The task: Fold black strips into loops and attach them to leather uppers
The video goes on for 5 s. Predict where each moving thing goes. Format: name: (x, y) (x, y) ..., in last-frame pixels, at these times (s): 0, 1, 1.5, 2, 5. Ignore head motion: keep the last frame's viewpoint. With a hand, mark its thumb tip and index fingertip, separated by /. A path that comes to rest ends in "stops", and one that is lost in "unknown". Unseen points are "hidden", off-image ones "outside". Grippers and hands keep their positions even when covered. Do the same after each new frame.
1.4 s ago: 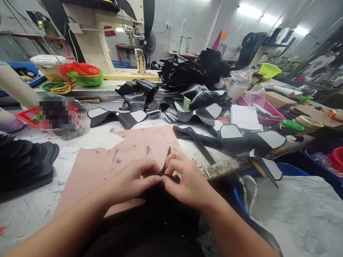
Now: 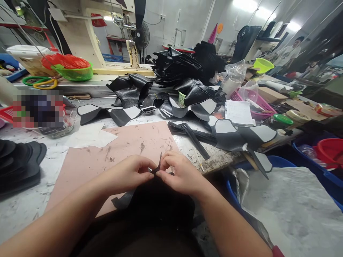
black leather upper: (160, 203) (139, 130) (125, 87) (129, 86) (129, 86)
black strip: (158, 168) (151, 58) hidden hidden hidden
black leather upper: (109, 114) (109, 114) (109, 114) (109, 114) (136, 143)
black zipper: hidden hidden hidden (184, 129) (104, 192)
right hand: (159, 172)/(165, 175) (135, 122)/(134, 126) (114, 75)/(115, 73) (185, 130)/(187, 128) (128, 152)/(132, 153)

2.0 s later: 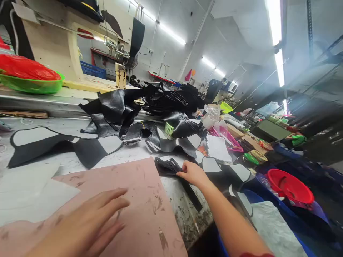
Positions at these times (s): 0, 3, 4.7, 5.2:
black leather upper: (67, 146) (115, 200) (122, 237) (119, 235)
black zipper: (180, 175) outside outside outside
left hand: (116, 221)/(125, 205) (90, 166)/(99, 177) outside outside
right hand: (179, 174)/(182, 172) (105, 250)/(110, 244) outside outside

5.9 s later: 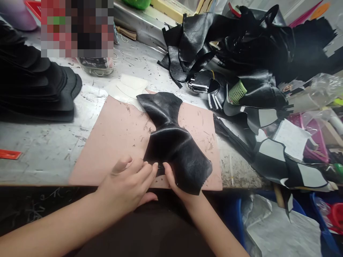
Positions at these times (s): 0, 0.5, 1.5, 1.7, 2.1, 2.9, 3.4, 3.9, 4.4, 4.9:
black leather upper: (171, 139) (171, 134) (166, 128) (167, 128) (166, 128) (180, 139) (186, 145) (187, 147) stops
black zipper: (160, 170) (168, 171) (177, 167) (177, 166) (171, 165) (172, 175) (174, 182) (175, 184) stops
left hand: (157, 187)/(156, 165) (165, 194)/(164, 166) (169, 185)/(173, 169) (171, 184)/(174, 176) (174, 178)/(177, 177) (185, 184)/(186, 173) (193, 183)/(184, 173) (194, 185)/(185, 198) (201, 190)/(189, 174) (203, 189)/(191, 177)
right hand: (167, 162)/(166, 155) (189, 172)/(191, 156) (187, 155)/(186, 156) (188, 154)/(187, 157) (188, 155)/(189, 159) (203, 171)/(197, 170) (199, 184)/(195, 177) (200, 182)/(195, 189) (203, 197)/(202, 190) (203, 195)/(207, 190)

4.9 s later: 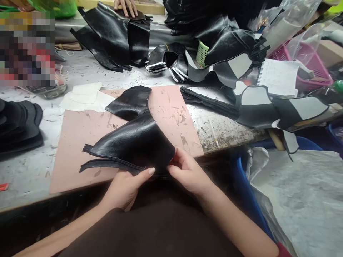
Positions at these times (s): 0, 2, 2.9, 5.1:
black leather upper: (137, 132) (145, 126) (144, 127) (147, 127)
black zipper: (131, 168) (158, 158) (162, 154) (169, 156)
thin silver marking pen: (213, 133) hidden (195, 163) (226, 173)
left hand: (159, 164)/(155, 158) (172, 182)/(180, 178) (169, 171)/(167, 171) (169, 167)/(167, 173)
right hand: (167, 169)/(168, 163) (189, 132)/(190, 123) (181, 159)/(176, 157) (229, 154)/(218, 162)

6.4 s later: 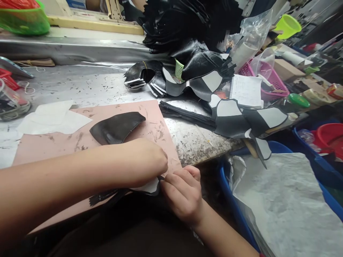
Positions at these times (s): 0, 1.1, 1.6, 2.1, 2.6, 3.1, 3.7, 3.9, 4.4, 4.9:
black leather upper: (121, 136) (126, 139) (125, 140) (126, 145) (124, 143) (126, 164) (121, 179) (123, 185) (9, 192) (119, 174)
black zipper: (121, 193) (142, 199) (138, 209) (138, 222) (139, 213) (119, 211) (104, 249) (131, 237) hidden hidden
black strip: hidden hidden hidden hidden hidden hidden hidden (232, 230) outside outside
left hand: (152, 167)/(148, 179) (151, 172)/(148, 181) (152, 179)/(147, 186) (154, 180)/(157, 192) (154, 184)/(143, 189) (89, 200)/(90, 207) (114, 217)/(119, 212) (100, 228)/(96, 234) unknown
right hand: (166, 184)/(161, 186) (170, 180)/(168, 185) (170, 184)/(164, 188) (169, 183)/(164, 189) (168, 185)/(166, 192) (160, 182)/(157, 175) (127, 240)/(120, 240) (192, 212)/(181, 197) outside/(21, 236) (96, 150)/(91, 149)

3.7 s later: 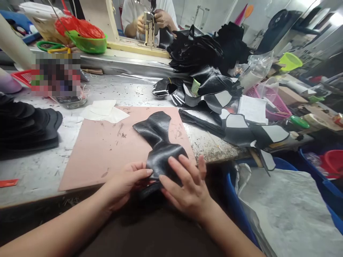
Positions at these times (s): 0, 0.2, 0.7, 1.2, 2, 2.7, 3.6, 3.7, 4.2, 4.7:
black leather upper: (162, 148) (159, 157) (121, 134) (150, 154) (172, 162) (148, 184) (148, 179) stops
black zipper: (151, 188) (163, 191) hidden hidden hidden hidden hidden hidden hidden hidden
black strip: hidden (239, 166) (109, 166) (40, 127) (140, 130) (152, 145) stops
left hand: (157, 171)/(156, 173) (144, 180)/(138, 187) (101, 162)/(109, 161) (9, 145)/outside (120, 140)/(119, 136) (136, 160)/(137, 154) (137, 162)/(139, 157) (137, 162)/(140, 157) (139, 165)/(141, 157) (140, 162)/(139, 160)
right hand: (165, 186)/(164, 181) (215, 161)/(208, 155) (119, 154)/(121, 160) (134, 134)/(130, 133) (155, 148)/(152, 144) (144, 169)/(144, 170) (143, 162)/(148, 165) (144, 162)/(148, 165) (144, 161)/(149, 164) (151, 159)/(153, 161)

